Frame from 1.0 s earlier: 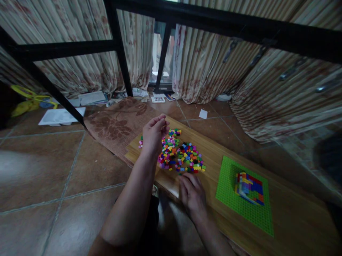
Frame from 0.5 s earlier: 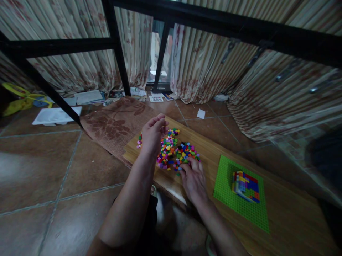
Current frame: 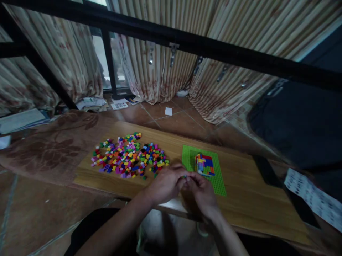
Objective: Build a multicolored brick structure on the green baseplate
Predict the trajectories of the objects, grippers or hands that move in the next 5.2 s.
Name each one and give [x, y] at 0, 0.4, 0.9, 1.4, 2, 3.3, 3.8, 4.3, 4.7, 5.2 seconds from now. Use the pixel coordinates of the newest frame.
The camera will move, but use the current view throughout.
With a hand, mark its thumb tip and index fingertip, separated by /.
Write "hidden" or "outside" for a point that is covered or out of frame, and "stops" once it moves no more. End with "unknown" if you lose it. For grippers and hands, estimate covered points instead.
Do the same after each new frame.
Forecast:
light blue brick: [188, 178] [204, 182] [206, 170] [205, 169] [206, 168] hidden hidden hidden hidden hidden
left hand: [185, 180]/[194, 180] [198, 182]/[201, 185] [199, 172]/[201, 171] [198, 172]/[198, 171] [197, 172]/[197, 175] [197, 170]/[192, 158] [206, 165]/[195, 157] [165, 139]/[175, 139] [126, 130]/[143, 132] [77, 131]/[93, 126]
right hand: [185, 177]/[184, 179] [204, 183]/[199, 181] [218, 182]/[214, 180] [215, 176]/[211, 173] [208, 176]/[201, 171] [214, 171]/[212, 165] [214, 166]/[210, 157] [229, 158]/[227, 148] [190, 152]/[195, 143] [185, 155]/[189, 143]

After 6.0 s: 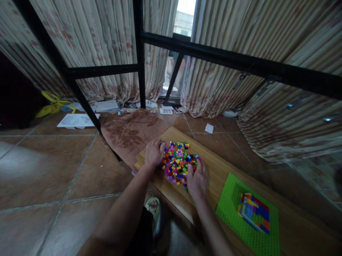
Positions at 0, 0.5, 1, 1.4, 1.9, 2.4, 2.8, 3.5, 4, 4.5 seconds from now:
lilac brick: hidden hidden hidden hidden hidden hidden hidden hidden [238, 211] [293, 218]
left hand: [164, 143]/[163, 141] [169, 137]/[172, 139] [152, 130]/[160, 135] [149, 130]/[157, 132] [154, 131]/[157, 133] [160, 132]/[160, 133] [160, 132]/[159, 133] [160, 132]/[159, 133] [231, 177]/[231, 176] [256, 225]/[263, 192]
right hand: [190, 165]/[197, 158] [179, 171]/[187, 157] [177, 172]/[186, 158] [157, 173]/[160, 156] [176, 161]/[178, 153] [162, 164]/[164, 159] [162, 163]/[162, 161] [164, 162]/[163, 160] [240, 215]/[238, 205] [294, 220]/[288, 216]

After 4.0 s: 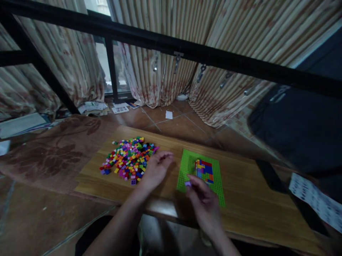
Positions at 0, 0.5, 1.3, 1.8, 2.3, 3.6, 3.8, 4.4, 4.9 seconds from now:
lilac brick: [188, 183] [224, 166] [213, 165] stops
left hand: [175, 158]/[176, 157] [205, 185]/[205, 156] [206, 184]/[204, 158] [207, 184]/[205, 158] [207, 184]/[204, 158] [170, 149]/[166, 137] [132, 137]/[128, 129] [106, 139]/[105, 137] [180, 170]/[188, 162]
right hand: [189, 187]/[187, 178] [224, 168]/[222, 166] [214, 167]/[211, 165] [214, 167]/[211, 165] [213, 167]/[210, 165] [174, 178]/[170, 176] [162, 170]/[157, 169] [146, 165]/[143, 166] [184, 165]/[182, 165]

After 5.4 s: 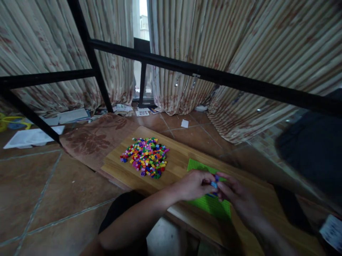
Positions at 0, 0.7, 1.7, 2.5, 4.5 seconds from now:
light blue brick: [214, 185] [213, 173] stops
left hand: [216, 190]/[217, 189] [213, 174]/[216, 173] [214, 173]/[216, 174] [213, 174]/[216, 176] [169, 153]/[170, 153]
right hand: [220, 182]/[216, 176] [230, 174]/[224, 174] [221, 174]/[217, 174] [220, 173]/[216, 175] [238, 180]/[235, 179]

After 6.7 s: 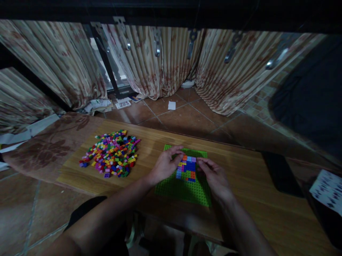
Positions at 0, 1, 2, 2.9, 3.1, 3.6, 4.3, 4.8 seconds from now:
left hand: [182, 156]/[185, 148] [186, 157]/[187, 151] [183, 152]/[186, 150] [63, 121]/[75, 121] [58, 125]/[69, 123] [47, 128]/[59, 127] [44, 130]/[54, 128] [50, 129]/[59, 127]
right hand: [198, 160]/[195, 160] [194, 159]/[193, 159] [200, 156]/[198, 159] [146, 168]/[148, 164] [138, 150]/[139, 147] [134, 153]/[135, 151] [118, 147]/[115, 147] [110, 149]/[113, 147]

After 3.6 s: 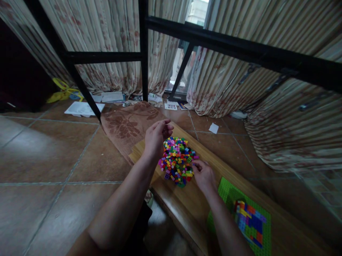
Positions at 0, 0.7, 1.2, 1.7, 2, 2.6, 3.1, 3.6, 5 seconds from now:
pink brick: hidden hidden [191, 155] [196, 160] [192, 160] hidden hidden hidden hidden
orange brick: hidden hidden hidden hidden hidden [181, 157] [219, 184] [249, 203] [246, 201]
left hand: [167, 121]/[169, 122] [163, 121]/[165, 121] [168, 122]/[169, 121] [167, 122]/[169, 122] [167, 122]/[168, 122] [171, 124]/[172, 124] [223, 191]/[226, 196] [247, 204]/[253, 202] [250, 201]/[250, 196]
right hand: [194, 165]/[191, 163] [180, 151]/[176, 150] [191, 157]/[190, 155] [195, 160]/[194, 159] [190, 161]/[189, 159] [182, 157]/[181, 159] [224, 189]/[218, 191] [321, 241]/[304, 238] [287, 226]/[275, 221]

